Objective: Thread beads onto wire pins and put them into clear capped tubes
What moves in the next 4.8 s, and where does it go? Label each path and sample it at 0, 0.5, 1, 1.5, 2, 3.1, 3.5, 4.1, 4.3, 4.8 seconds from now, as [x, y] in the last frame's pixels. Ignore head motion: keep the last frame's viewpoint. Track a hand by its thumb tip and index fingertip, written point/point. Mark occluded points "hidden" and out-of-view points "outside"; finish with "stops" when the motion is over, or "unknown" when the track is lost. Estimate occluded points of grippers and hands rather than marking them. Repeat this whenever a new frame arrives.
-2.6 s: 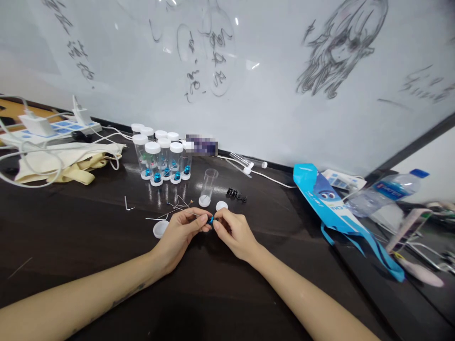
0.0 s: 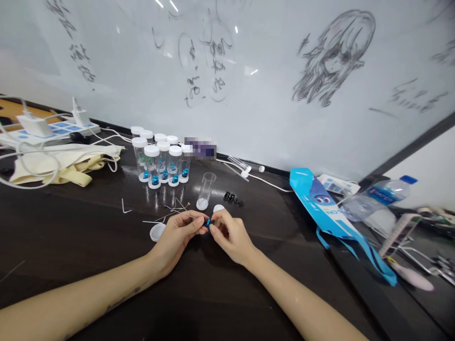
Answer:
right hand: [212, 228]/[212, 225] [211, 228]/[211, 226] [211, 228]/[211, 226] [211, 228]/[211, 226] [211, 227]/[211, 227] [214, 225]/[213, 230] [214, 223]/[212, 227] [219, 222]/[210, 223] stops

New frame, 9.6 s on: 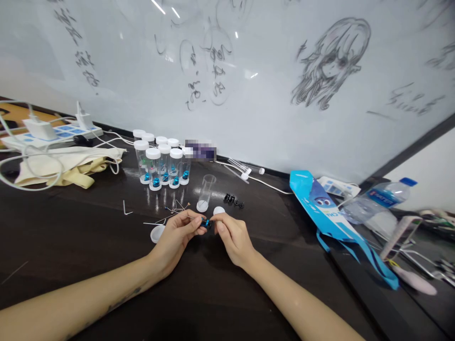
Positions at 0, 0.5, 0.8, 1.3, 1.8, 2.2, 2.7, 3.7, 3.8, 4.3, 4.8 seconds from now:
right hand: [219, 223]/[210, 223] [220, 223]/[209, 222] [219, 223]/[210, 221] [219, 223]/[209, 223] [209, 229]/[209, 229] [210, 228]/[209, 231] [213, 224]/[212, 233] [209, 230]/[210, 230] [209, 232]/[210, 230] [209, 231]/[213, 228] [209, 231]/[212, 224]

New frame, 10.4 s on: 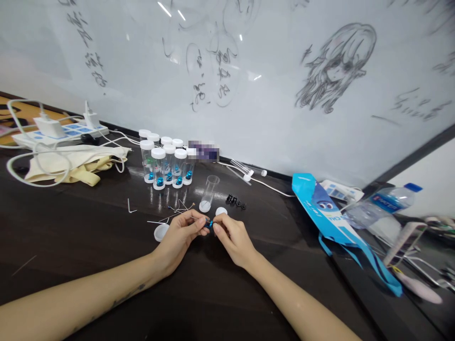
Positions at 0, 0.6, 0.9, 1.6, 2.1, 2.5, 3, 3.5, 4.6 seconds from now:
right hand: [215, 225]/[213, 229] [215, 226]/[215, 230] [214, 225]/[215, 231] [223, 220]/[214, 221] [224, 220]/[212, 223] [224, 221]/[213, 222] [225, 221]/[212, 222] [226, 220]/[213, 220] [225, 225]/[213, 224]

